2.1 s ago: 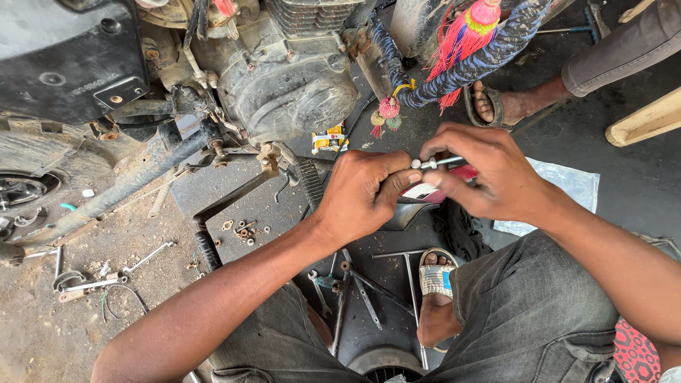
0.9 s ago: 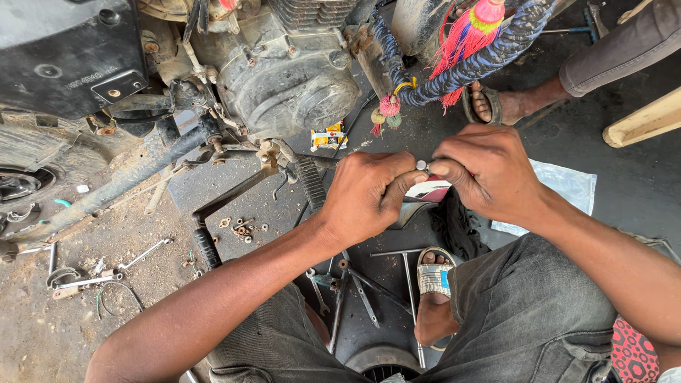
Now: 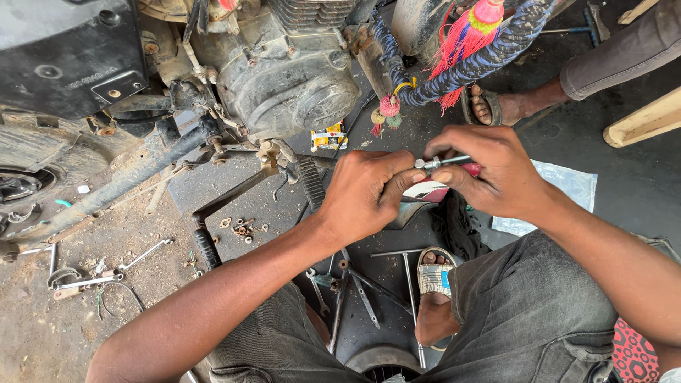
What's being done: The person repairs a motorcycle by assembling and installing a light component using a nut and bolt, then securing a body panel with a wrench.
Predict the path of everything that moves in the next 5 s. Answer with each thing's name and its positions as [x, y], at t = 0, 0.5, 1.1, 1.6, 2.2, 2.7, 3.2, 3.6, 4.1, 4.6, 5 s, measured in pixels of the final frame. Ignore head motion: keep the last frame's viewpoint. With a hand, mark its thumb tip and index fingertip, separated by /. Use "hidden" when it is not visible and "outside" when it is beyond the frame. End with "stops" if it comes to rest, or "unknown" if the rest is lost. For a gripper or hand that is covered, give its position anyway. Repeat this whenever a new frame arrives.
right hand: [429, 179]/[434, 158] [425, 178]/[443, 168] [434, 169]/[434, 152] [429, 177]/[438, 167] [427, 184]/[438, 159] [432, 168]/[450, 173] [424, 180]/[436, 161] [431, 164]/[455, 175] [426, 183]/[436, 160] stops

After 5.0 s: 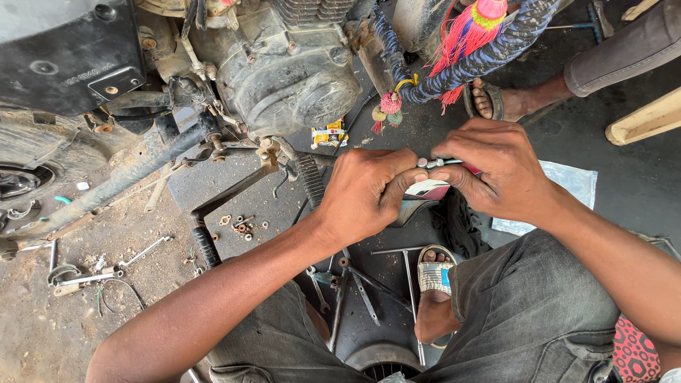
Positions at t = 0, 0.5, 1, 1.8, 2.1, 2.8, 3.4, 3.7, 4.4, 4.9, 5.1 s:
black control cable with threaded metal end: [438, 163] [423, 164] [437, 163] [427, 163] [426, 164] [428, 167] [431, 167] [436, 164] [431, 163] [432, 168] [436, 162]
right hand: [429, 179]/[438, 156] [429, 172]/[440, 170] [427, 183]/[430, 156] [427, 176]/[435, 164] [430, 172]/[437, 169] [429, 158]/[440, 165] [433, 169]/[442, 167] [439, 162]/[442, 156] [430, 165]/[439, 158] [432, 156]/[449, 165] [435, 164]/[441, 156]

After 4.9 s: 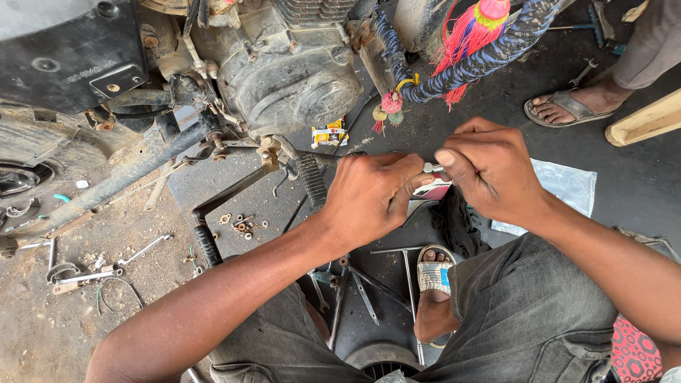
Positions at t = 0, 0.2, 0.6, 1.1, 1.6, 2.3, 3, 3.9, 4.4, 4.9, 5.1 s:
left hand: [418, 180]/[412, 178] [422, 175]/[409, 175] [424, 176]/[410, 178] [419, 182]/[419, 177] [400, 188]/[416, 176] [417, 178]/[408, 177] [412, 178]/[405, 177] [424, 179]/[413, 168] [422, 179]/[413, 170] [420, 177]/[418, 162] [417, 177]/[419, 162]
right hand: [433, 156]/[450, 165] [435, 164]/[442, 157] [428, 174]/[444, 155] [429, 163]/[442, 164] [440, 142]/[440, 150] [430, 178]/[436, 158] [430, 176]/[436, 155] [429, 170]/[433, 154] [432, 167]/[436, 149] stops

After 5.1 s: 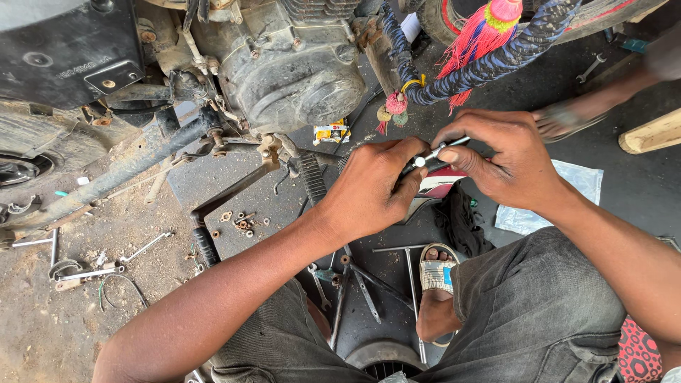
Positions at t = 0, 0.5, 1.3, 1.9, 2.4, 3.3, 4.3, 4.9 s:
black control cable with threaded metal end: [433, 154] [434, 159] [425, 144] [478, 128] [479, 121] [523, 164] [510, 133] [488, 174]
left hand: [422, 173]/[425, 158] [425, 174]/[413, 177] [419, 165]/[413, 158] [420, 178]/[437, 138] [430, 169]/[432, 152] [423, 184]/[435, 164] [390, 193]/[411, 173] [461, 177]/[459, 160]
right hand: [439, 159]/[442, 142] [441, 148]/[453, 147] [462, 141]/[437, 129] [543, 107]/[558, 72] [456, 203]/[444, 157] [488, 193]/[478, 182] [519, 135]/[523, 147] [453, 194]/[464, 149]

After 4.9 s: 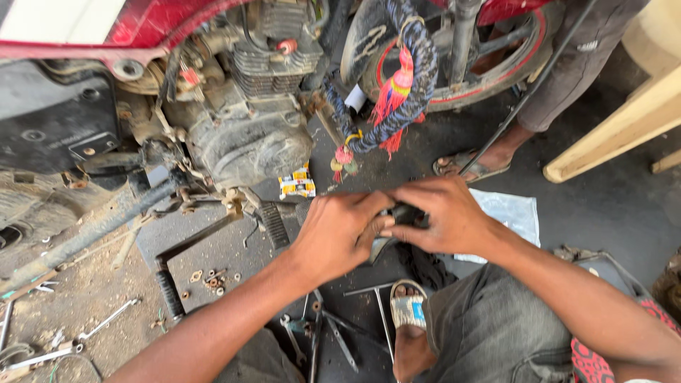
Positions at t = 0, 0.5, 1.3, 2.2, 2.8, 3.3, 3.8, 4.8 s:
black control cable with threaded metal end: [410, 216] [402, 219] [389, 210] [380, 219] [384, 218] [385, 217] [391, 213] [382, 215]
left hand: [387, 221]/[383, 207] [377, 228]/[365, 225] [353, 208]/[345, 208] [361, 217]/[350, 219] [359, 219]/[345, 222] [354, 219]/[343, 221] [346, 215]/[337, 216] [374, 224]/[360, 217]
right hand: [386, 236]/[390, 197] [387, 238]/[389, 209] [397, 225]/[393, 201] [384, 226]/[388, 210] [389, 230]/[392, 213] [393, 233]/[391, 211] [397, 228]/[398, 207] [387, 229]/[387, 211]

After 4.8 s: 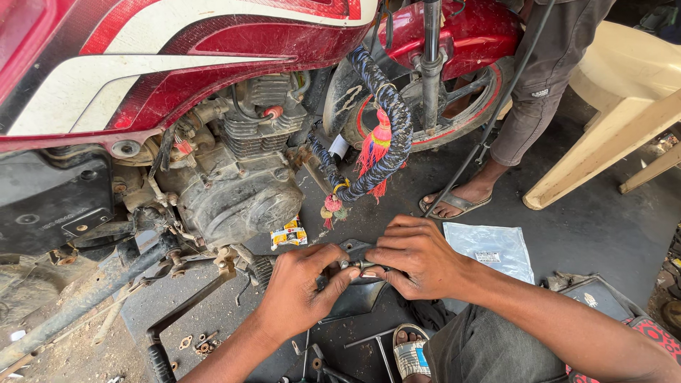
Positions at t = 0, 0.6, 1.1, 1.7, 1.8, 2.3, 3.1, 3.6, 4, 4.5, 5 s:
left hand: [355, 274]/[341, 267] [339, 266]/[330, 266] [335, 261]/[326, 261] [327, 259]/[318, 257] [326, 258]/[316, 258] [332, 257]/[341, 255] [359, 270]/[360, 248] [356, 274]/[360, 257] [356, 272]/[355, 255] [353, 274]/[355, 253] [351, 252]/[337, 268]
right hand: [368, 277]/[366, 259] [383, 271]/[374, 253] [380, 264]/[373, 249] [387, 262]/[376, 248] [388, 262]/[376, 248] [392, 270]/[379, 251] [379, 267]/[371, 252] [377, 276]/[379, 256] [379, 275]/[380, 254] [377, 274]/[380, 255] [375, 273]/[374, 252]

